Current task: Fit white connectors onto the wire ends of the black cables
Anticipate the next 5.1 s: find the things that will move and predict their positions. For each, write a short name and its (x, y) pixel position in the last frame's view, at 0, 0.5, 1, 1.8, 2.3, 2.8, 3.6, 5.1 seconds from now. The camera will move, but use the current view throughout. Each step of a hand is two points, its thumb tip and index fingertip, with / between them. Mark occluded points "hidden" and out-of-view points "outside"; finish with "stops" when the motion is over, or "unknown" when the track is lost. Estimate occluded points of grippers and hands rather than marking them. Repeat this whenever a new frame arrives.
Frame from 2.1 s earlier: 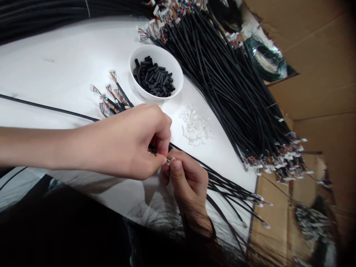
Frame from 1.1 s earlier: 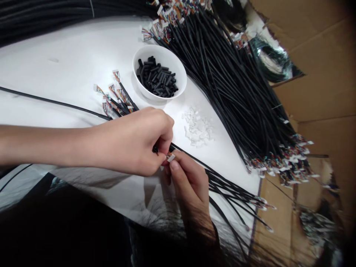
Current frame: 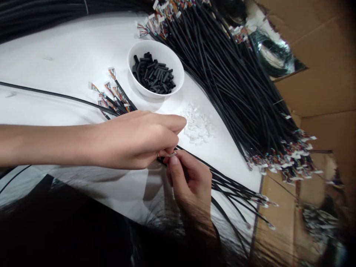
black cable with colored wire ends: (56, 94) (59, 88) (55, 107) (62, 101) (59, 113) (63, 111) (68, 101) (69, 106)
small white connector: (172, 154) (177, 155) (182, 157) (177, 159) (175, 155) (180, 155) (189, 155) (177, 159)
left hand: (163, 144)/(159, 157) (168, 148)/(171, 156) (176, 150)/(173, 160) (168, 149)/(167, 162) (171, 148)/(169, 160) (176, 148)/(173, 161) (167, 158)/(164, 160) (182, 153)/(174, 162)
right hand: (170, 156)/(162, 165) (167, 156)/(166, 174) (179, 156)/(172, 171) (175, 157)/(171, 174) (173, 155)/(165, 166) (177, 154)/(172, 171) (189, 153)/(185, 169) (175, 157)/(170, 173)

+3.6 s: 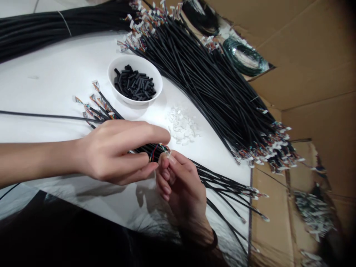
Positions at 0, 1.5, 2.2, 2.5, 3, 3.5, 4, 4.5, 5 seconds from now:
black cable with colored wire ends: (47, 116) (49, 120) (50, 116) (51, 115) (50, 120) (47, 123) (44, 123) (42, 124) (39, 126)
small white connector: (168, 154) (159, 159) (158, 162) (158, 162) (160, 159) (162, 158) (162, 158) (161, 160) (160, 160)
left hand: (149, 160)/(146, 161) (161, 153)/(154, 162) (162, 159)/(156, 164) (162, 160)/(152, 166) (160, 157)/(154, 161) (155, 148)/(164, 151) (150, 147)/(158, 158) (149, 151)/(155, 159) (150, 151)/(157, 161)
right hand: (167, 153)/(165, 168) (156, 158)/(153, 173) (156, 159)/(154, 175) (154, 160)/(153, 176) (158, 157)/(154, 173) (160, 156)/(155, 172) (160, 157)/(157, 172) (160, 157)/(158, 173) (161, 158)/(160, 175)

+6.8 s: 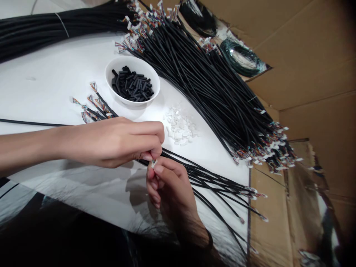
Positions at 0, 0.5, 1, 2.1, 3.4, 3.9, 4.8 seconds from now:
black cable with colored wire ends: (39, 124) (33, 126) (41, 124) (38, 125) (34, 128) (33, 127) (28, 129)
left hand: (142, 148)/(150, 161) (138, 148)/(143, 160) (140, 149)/(145, 161) (149, 150)/(144, 163) (140, 147)/(149, 163) (141, 149)/(146, 163) (144, 155)/(152, 167)

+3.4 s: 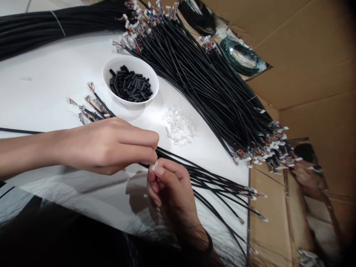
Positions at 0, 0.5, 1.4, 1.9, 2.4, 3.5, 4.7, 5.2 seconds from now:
black cable with colored wire ends: (27, 132) (26, 131) (20, 133) (13, 132) (12, 131) (23, 132) (32, 138) (32, 134)
left hand: (138, 149)/(148, 165) (140, 152)/(145, 165) (142, 157)/(151, 169) (139, 157)/(152, 168) (153, 153)/(132, 167) (146, 156)/(149, 169) (148, 154)/(151, 169) (145, 153)/(152, 163)
right hand: (151, 164)/(151, 182) (151, 165)/(151, 183) (154, 163)/(149, 186) (154, 164)/(148, 186) (156, 164)/(150, 186) (152, 159)/(147, 180) (154, 157)/(147, 177) (155, 158)/(147, 176)

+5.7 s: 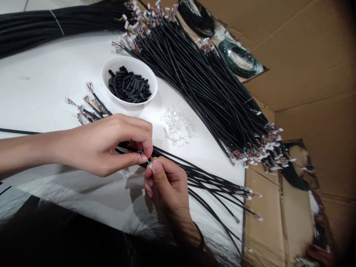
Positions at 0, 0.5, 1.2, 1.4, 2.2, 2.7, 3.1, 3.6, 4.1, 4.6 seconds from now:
black cable with colored wire ends: (27, 133) (35, 131) (40, 134) (40, 133) (44, 138) (43, 130) (43, 143) (56, 125) (63, 133) (71, 138)
left hand: (145, 155)/(146, 163) (145, 153)/(148, 165) (144, 158)/(149, 168) (147, 158)/(147, 165) (146, 155)/(147, 169) (145, 156)/(147, 166) (149, 157)/(147, 169) (143, 160)/(137, 175) (142, 159)/(155, 165) (147, 156)/(153, 165)
right hand: (153, 159)/(146, 178) (153, 160)/(148, 181) (154, 159)/(149, 180) (156, 160)/(146, 177) (154, 157)/(147, 177) (154, 159)/(145, 174) (155, 160)/(150, 182) (153, 159)/(151, 183) (158, 158)/(151, 175) (158, 160)/(153, 173)

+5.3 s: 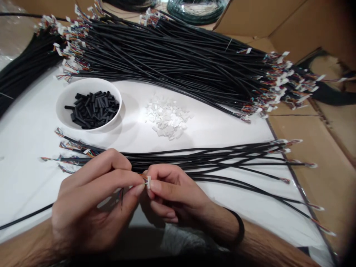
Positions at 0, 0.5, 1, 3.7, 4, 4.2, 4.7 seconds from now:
black cable with colored wire ends: (31, 215) (41, 201) (44, 201) hidden hidden hidden hidden
left hand: (134, 179)/(140, 184) (130, 185)/(142, 185) (135, 189)/(147, 184) unknown
right hand: (149, 181)/(154, 196) (145, 182)/(155, 194) (144, 187)/(154, 196) unknown

